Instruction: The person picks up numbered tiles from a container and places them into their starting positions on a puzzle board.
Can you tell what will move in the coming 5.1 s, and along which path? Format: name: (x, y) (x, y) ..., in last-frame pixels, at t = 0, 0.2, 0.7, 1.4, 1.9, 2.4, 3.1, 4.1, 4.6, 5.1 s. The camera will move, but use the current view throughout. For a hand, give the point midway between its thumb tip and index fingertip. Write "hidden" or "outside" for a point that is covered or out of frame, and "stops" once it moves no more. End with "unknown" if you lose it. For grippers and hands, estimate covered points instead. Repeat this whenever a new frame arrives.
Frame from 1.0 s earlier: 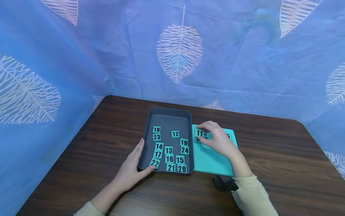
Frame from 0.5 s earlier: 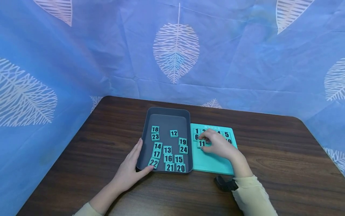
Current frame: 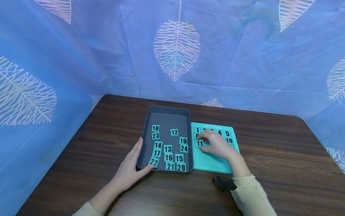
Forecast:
teal number 12 tile: (174, 133) (174, 133) (174, 133) (174, 133) (174, 133) (174, 133) (174, 133) (174, 134) (176, 133) (194, 134)
right hand: (202, 144) (202, 144) (200, 144) (200, 144) (200, 144) (200, 143) (181, 131) (176, 134) (178, 132) (195, 134)

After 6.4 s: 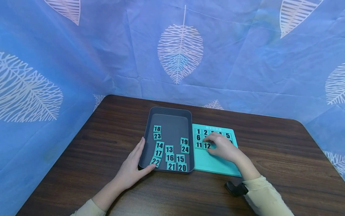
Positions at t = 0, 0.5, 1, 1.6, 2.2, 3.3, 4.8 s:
teal number 13 tile: (169, 149) (169, 149) (169, 149) (169, 149) (168, 149) (168, 148) (212, 144)
right hand: (209, 146) (208, 146) (207, 143) (180, 144) (174, 149) (173, 149) (217, 145)

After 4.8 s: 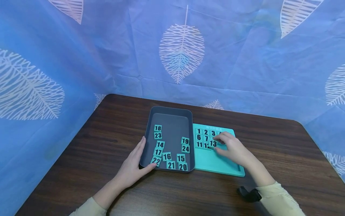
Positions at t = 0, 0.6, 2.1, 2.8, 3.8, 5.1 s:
teal number 14 tile: (160, 145) (160, 145) (160, 145) (160, 145) (161, 144) (199, 137)
right hand: (218, 144) (221, 148) (185, 138) (165, 144) (165, 145) (204, 138)

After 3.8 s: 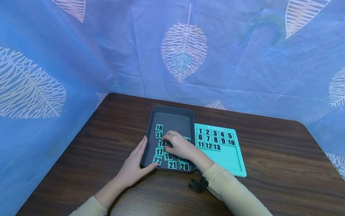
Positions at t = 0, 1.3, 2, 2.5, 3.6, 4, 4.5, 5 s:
teal number 14 tile: (162, 144) (201, 137) (226, 147) stops
right hand: (166, 145) (206, 138) (231, 147) (230, 148) (197, 144) (174, 147) (167, 150) (166, 151)

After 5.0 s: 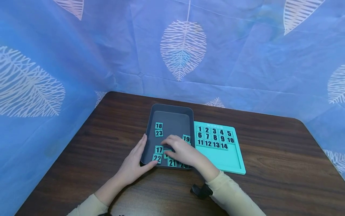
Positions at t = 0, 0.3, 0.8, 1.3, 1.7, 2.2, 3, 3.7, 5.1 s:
teal number 15 tile: (182, 156) (182, 156) (182, 156) (182, 156) (182, 156) (182, 156) (181, 155) (180, 155) (191, 142)
right hand: (166, 149) (169, 147) (170, 151) (177, 140) (185, 136) (187, 135) (183, 155) (184, 154) (195, 143)

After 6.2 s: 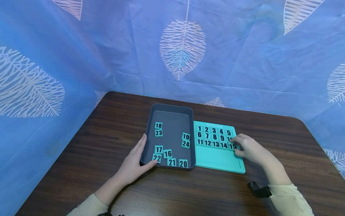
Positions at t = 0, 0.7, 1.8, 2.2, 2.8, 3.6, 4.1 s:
right hand: (236, 147) (235, 147) (228, 144) (202, 142) (170, 153) (171, 151) (173, 150)

